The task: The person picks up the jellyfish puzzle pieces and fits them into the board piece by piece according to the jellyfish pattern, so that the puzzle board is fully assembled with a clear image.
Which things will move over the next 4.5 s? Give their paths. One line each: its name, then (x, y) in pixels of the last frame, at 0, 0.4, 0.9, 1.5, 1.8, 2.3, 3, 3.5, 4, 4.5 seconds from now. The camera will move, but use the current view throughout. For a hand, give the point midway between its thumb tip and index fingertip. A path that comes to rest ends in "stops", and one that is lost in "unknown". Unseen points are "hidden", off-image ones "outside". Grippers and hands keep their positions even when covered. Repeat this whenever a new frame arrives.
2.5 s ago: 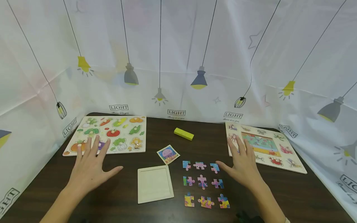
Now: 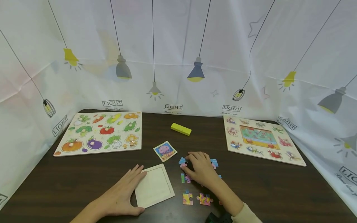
square wooden puzzle tray: (153, 186) (154, 186) (155, 183) (154, 179) (154, 178) (158, 179) (158, 180) (158, 179) (162, 180) (164, 181)
blue and pink corner puzzle piece: (182, 162) (182, 161) (183, 162) (184, 161) (184, 161) (184, 158) (175, 157) (163, 159) (154, 164) (154, 167)
left hand: (154, 187) (154, 187) (153, 183) (150, 180) (148, 180) (151, 180) (154, 181) (154, 183) (155, 187) (156, 188)
right hand: (189, 162) (190, 161) (190, 160) (191, 160) (192, 160) (193, 158) (184, 156) (172, 157) (163, 161) (163, 163)

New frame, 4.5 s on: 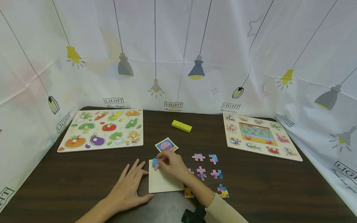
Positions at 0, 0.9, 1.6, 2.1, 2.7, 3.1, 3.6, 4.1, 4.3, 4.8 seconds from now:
right hand: (164, 159) (163, 161) (162, 164) (162, 166) (162, 166) (161, 166) (162, 163) (167, 157) (172, 155) (190, 148)

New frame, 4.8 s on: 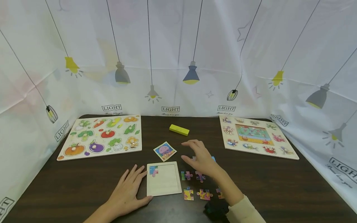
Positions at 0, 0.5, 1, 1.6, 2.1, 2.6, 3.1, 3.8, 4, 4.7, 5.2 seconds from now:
pink jellyfish face puzzle piece: (196, 159) (196, 159) (196, 159) (196, 159) (196, 160) (195, 158) (188, 159) (172, 162) (169, 164) (162, 167) (162, 168)
right hand: (188, 150) (200, 150) (199, 157) (200, 159) (200, 159) (199, 158) (192, 158) (176, 162) (173, 163) (167, 166) (166, 168)

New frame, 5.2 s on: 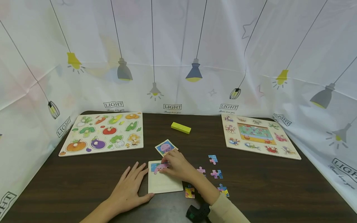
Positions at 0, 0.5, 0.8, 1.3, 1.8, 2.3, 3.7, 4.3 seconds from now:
right hand: (168, 166) (168, 166) (168, 166) (168, 166) (168, 166) (167, 166) (192, 149) (208, 147)

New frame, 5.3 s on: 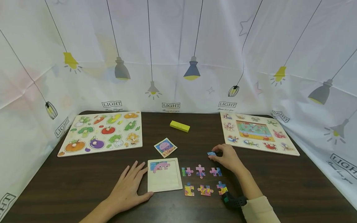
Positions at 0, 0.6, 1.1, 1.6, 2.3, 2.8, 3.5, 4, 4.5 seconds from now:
blue and pink corner puzzle piece: (212, 155) (213, 156) (213, 155) (212, 153) (197, 152) (184, 155) (172, 160) stops
right hand: (216, 153) (216, 154) (216, 154) (215, 151) (201, 150) (189, 152) (177, 158) (176, 160) (177, 161)

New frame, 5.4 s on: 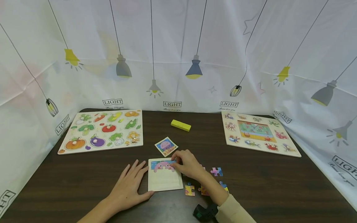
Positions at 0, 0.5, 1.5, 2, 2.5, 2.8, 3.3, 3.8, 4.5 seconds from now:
green and pink edge puzzle piece: (187, 172) (187, 172) (187, 172) (187, 172) (187, 172) (187, 172) (188, 172) (188, 171) (184, 164)
right hand: (178, 162) (178, 161) (177, 162) (182, 162) (190, 163) (192, 165) (194, 170) (194, 170) (189, 161)

